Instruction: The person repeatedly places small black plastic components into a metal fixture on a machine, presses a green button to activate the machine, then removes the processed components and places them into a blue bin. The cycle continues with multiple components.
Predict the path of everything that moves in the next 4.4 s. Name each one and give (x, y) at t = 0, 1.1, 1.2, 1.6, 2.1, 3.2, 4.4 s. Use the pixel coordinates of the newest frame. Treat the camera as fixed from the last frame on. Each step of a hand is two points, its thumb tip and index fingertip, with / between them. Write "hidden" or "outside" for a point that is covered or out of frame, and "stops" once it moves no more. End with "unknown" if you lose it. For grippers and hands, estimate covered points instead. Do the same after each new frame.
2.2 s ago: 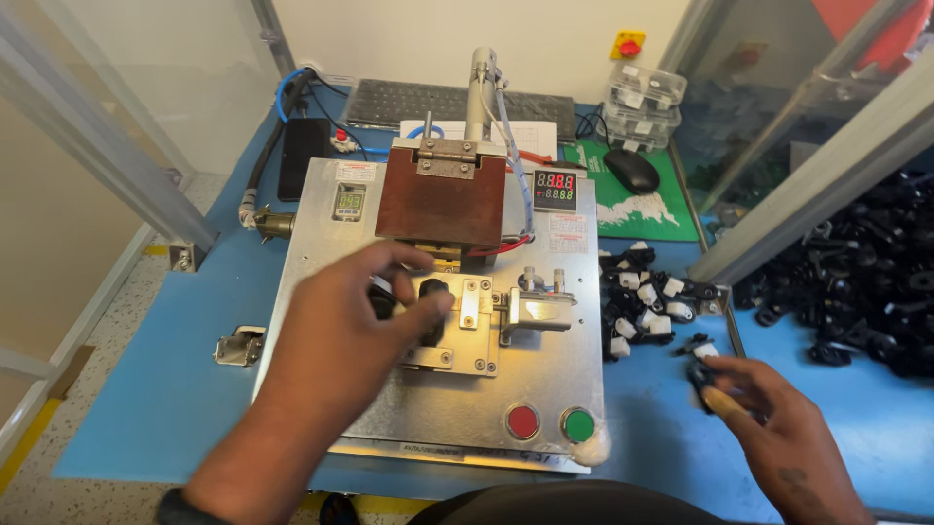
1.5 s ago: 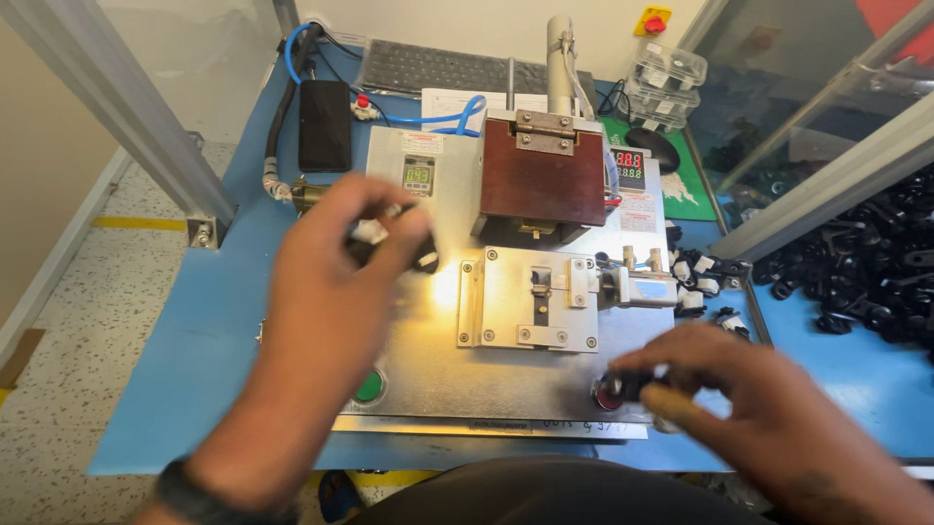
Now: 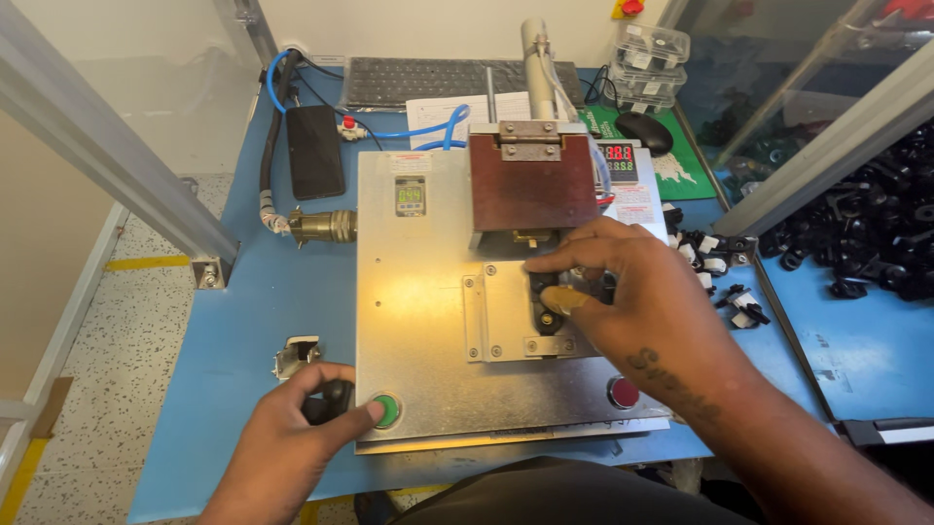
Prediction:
black plastic component: (328, 400) (335, 406) (335, 402) (320, 391) (307, 376) (320, 381) (344, 393)
black plastic component: (546, 299) (535, 297) (535, 297) (550, 292) (557, 300) (558, 293) (525, 296)
left hand: (386, 399)/(365, 389) (398, 401)/(373, 396) (394, 404)/(370, 399) (351, 371)/(350, 366) (348, 368)/(343, 371) (368, 404)/(370, 376) (405, 391)/(372, 389)
right hand: (550, 304)/(528, 266) (664, 380)/(671, 372) (665, 379)/(673, 369) (561, 322)/(574, 273) (540, 294)/(536, 273) (532, 328)/(541, 273) (679, 425)/(683, 391)

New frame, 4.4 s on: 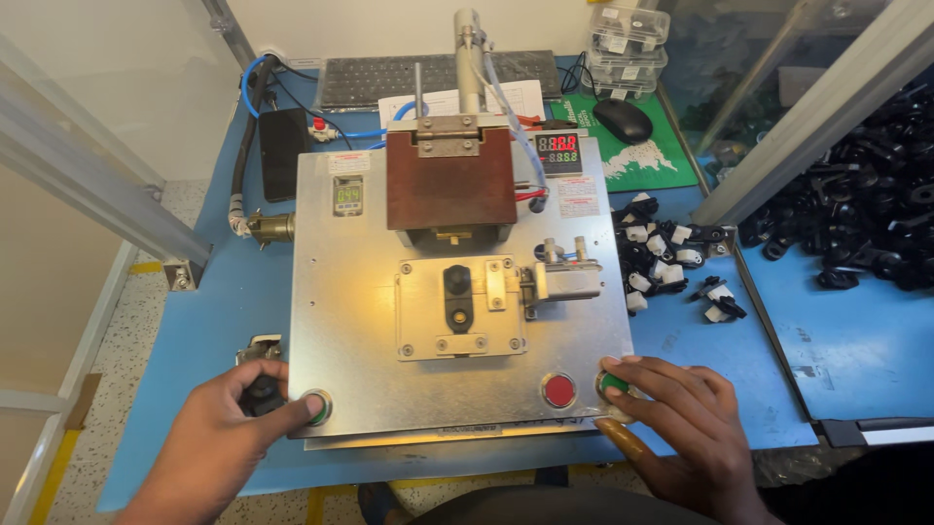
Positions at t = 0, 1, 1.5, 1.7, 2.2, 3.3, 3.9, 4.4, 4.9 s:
black plastic component: (263, 395) (453, 301) hidden hidden hidden hidden hidden hidden hidden
black plastic component: (458, 296) (438, 275) (418, 271) (428, 280) (253, 358) (300, 408) (289, 405) (277, 408) (291, 400)
black plastic component: (719, 302) (719, 302) (719, 302) (719, 302) (602, 280) (458, 298) stops
left hand: (324, 393)/(299, 391) (506, 302)/(466, 254) (481, 268)/(453, 254) (473, 281)/(454, 257) (236, 338)/(230, 339) (322, 419)/(313, 393) (327, 411)/(304, 396) (322, 413)/(305, 402) (301, 393)/(295, 388)
right hand: (607, 428)/(609, 392) (593, 425)/(577, 396) (619, 392)/(613, 347) (705, 315)/(703, 277) (594, 281)/(594, 259) (423, 293)/(440, 266) (475, 314)/(500, 253) (619, 389)/(634, 382) (583, 331)/(611, 274)

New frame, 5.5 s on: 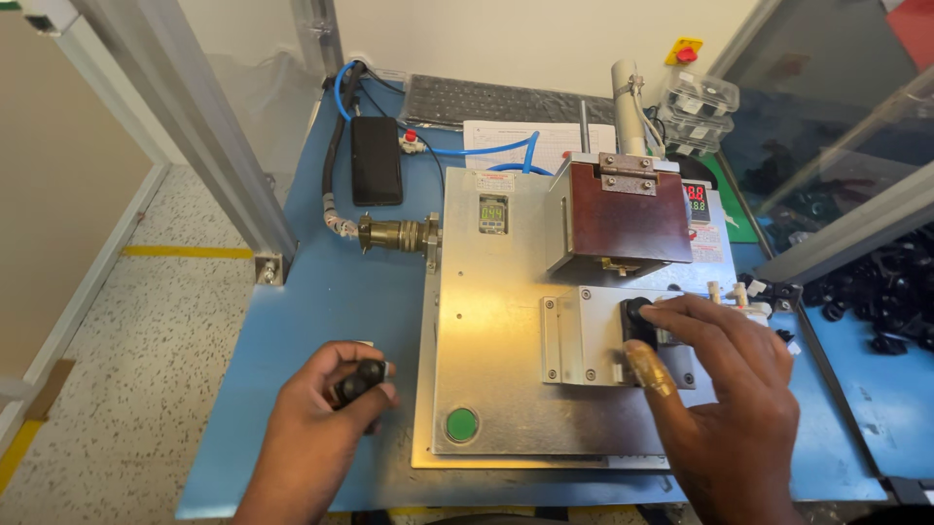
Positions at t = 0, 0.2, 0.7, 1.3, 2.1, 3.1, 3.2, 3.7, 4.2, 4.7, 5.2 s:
black plastic component: (362, 381) (370, 377) (391, 387) (408, 405) (421, 408) (480, 379) (544, 345) hidden hidden hidden hidden
black plastic component: (638, 324) (641, 320) (635, 331) (638, 328) (638, 328) (638, 328) (638, 328) (650, 303) (377, 373) (411, 404) (407, 404)
black plastic component: (781, 349) (781, 349) (781, 349) (781, 349) (781, 349) (781, 349) (780, 356) (791, 329) (651, 330) stops
left hand: (393, 383)/(382, 362) (406, 382)/(397, 363) (434, 402)/(422, 406) (467, 424)/(436, 412) (478, 416)/(455, 414) (523, 362)/(505, 366) (589, 344)/(562, 342) (707, 319)/(685, 302) (409, 355)/(394, 360) (481, 417)/(447, 414) (481, 416)/(445, 414)
right hand: (637, 354)/(658, 315) (640, 338)/(651, 313) (638, 320)/(649, 327) (738, 389)/(751, 351) (738, 421)/(731, 424) (773, 333)/(802, 324) (773, 348)/(777, 350) (808, 320)/(782, 296) (656, 331)/(649, 299) (722, 365)/(747, 303) (735, 426)/(740, 427)

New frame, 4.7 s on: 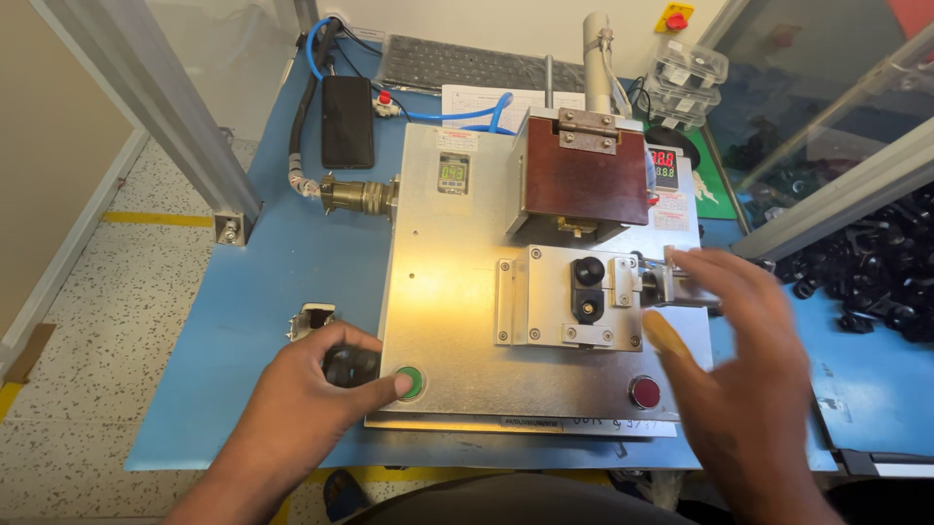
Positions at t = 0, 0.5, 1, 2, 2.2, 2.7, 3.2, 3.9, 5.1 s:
black plastic component: (587, 289) (587, 289) (587, 289) (619, 286) (626, 284) (614, 281) (578, 293) (548, 305) (576, 283)
left hand: (414, 376)/(382, 374) (418, 377)/(383, 375) (418, 375)/(379, 379) outside outside outside (390, 377)/(374, 357) (408, 384)/(382, 369) (635, 269)/(619, 246)
right hand: (655, 327)/(681, 262) (687, 397)/(694, 399) (708, 343)/(731, 300) (612, 271)/(622, 261) (620, 266)/(629, 261) (627, 275)/(635, 281) (581, 295)/(587, 282) (681, 394)/(683, 387) (701, 440)/(653, 400)

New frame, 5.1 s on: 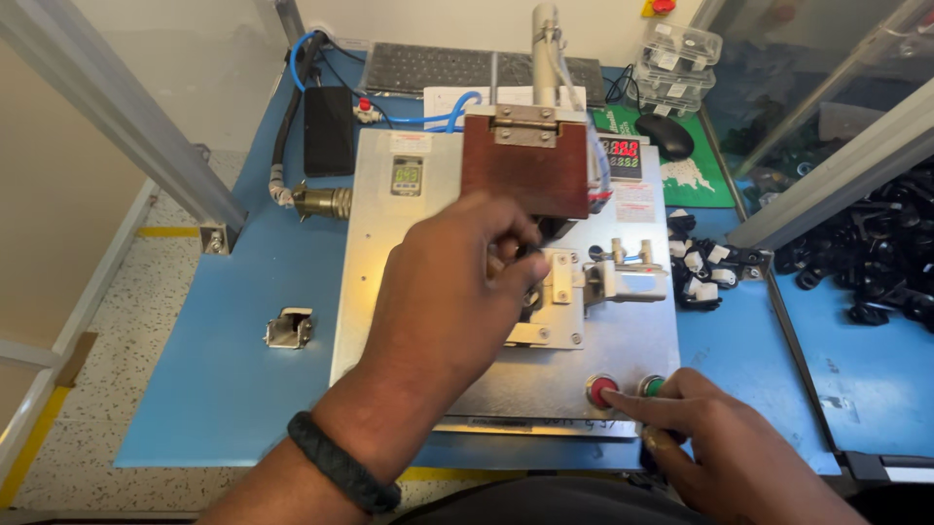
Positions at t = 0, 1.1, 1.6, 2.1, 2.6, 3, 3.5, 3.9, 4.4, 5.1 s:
black plastic component: (528, 284) (339, 382) (325, 390) (308, 383) (310, 379) (313, 383) (328, 388) (338, 382) (357, 381) (349, 380)
black plastic component: (652, 455) (519, 284) (516, 300) (515, 297) (517, 296) (517, 296) (517, 296) (507, 283) (509, 285) (522, 294)
left hand: (537, 269)/(519, 245) (355, 381)/(359, 370) (361, 383)/(358, 379) (359, 390)/(352, 385) (363, 381)/(350, 373) (362, 384)/(355, 378) (370, 417)/(362, 378) (358, 403)/(350, 364) (347, 413)/(349, 356) (351, 387)/(361, 365)
right hand: (658, 449)/(613, 406) (497, 268)/(509, 252) (507, 296)/(513, 275) (505, 294)/(517, 275) (646, 383)/(677, 336) (651, 395)/(663, 394) (550, 320)/(571, 268) (494, 291)/(503, 277) (493, 274)/(509, 287) (615, 334)/(626, 320)

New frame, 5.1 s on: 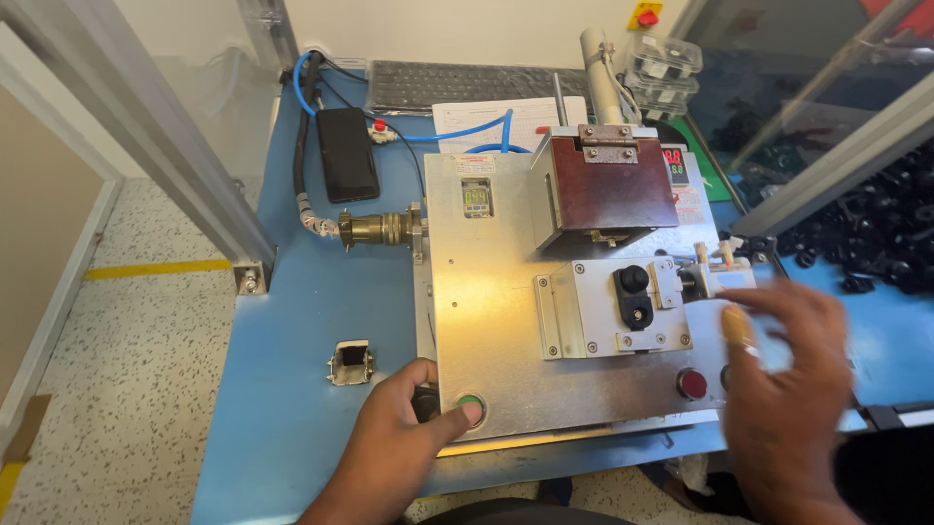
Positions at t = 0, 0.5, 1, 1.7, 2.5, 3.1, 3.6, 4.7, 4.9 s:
black plastic component: (425, 401) (430, 409) (507, 346) (634, 292) hidden hidden hidden hidden hidden
black plastic component: (632, 296) (632, 296) (632, 296) (630, 290) (433, 370) (410, 396) (424, 398) (405, 408) (407, 410)
black plastic component: hidden hidden hidden hidden (730, 276) (633, 294) (638, 299) (590, 304) (590, 304)
left hand: (481, 407)/(472, 385) (487, 398)/(463, 393) (555, 336)/(524, 318) (675, 284)/(657, 262) (464, 346)/(438, 350) (479, 402)/(440, 377) (494, 402)/(460, 379) (480, 406)/(441, 399) (481, 406)/(442, 397)
right hand: (730, 324)/(736, 310) (732, 383)/(727, 390) (729, 403)/(724, 362) (709, 407)/(705, 383) (722, 279)/(717, 254) (642, 281)/(653, 271) (629, 290)/(642, 273) (735, 375)/(728, 374) (733, 376)/(724, 369)

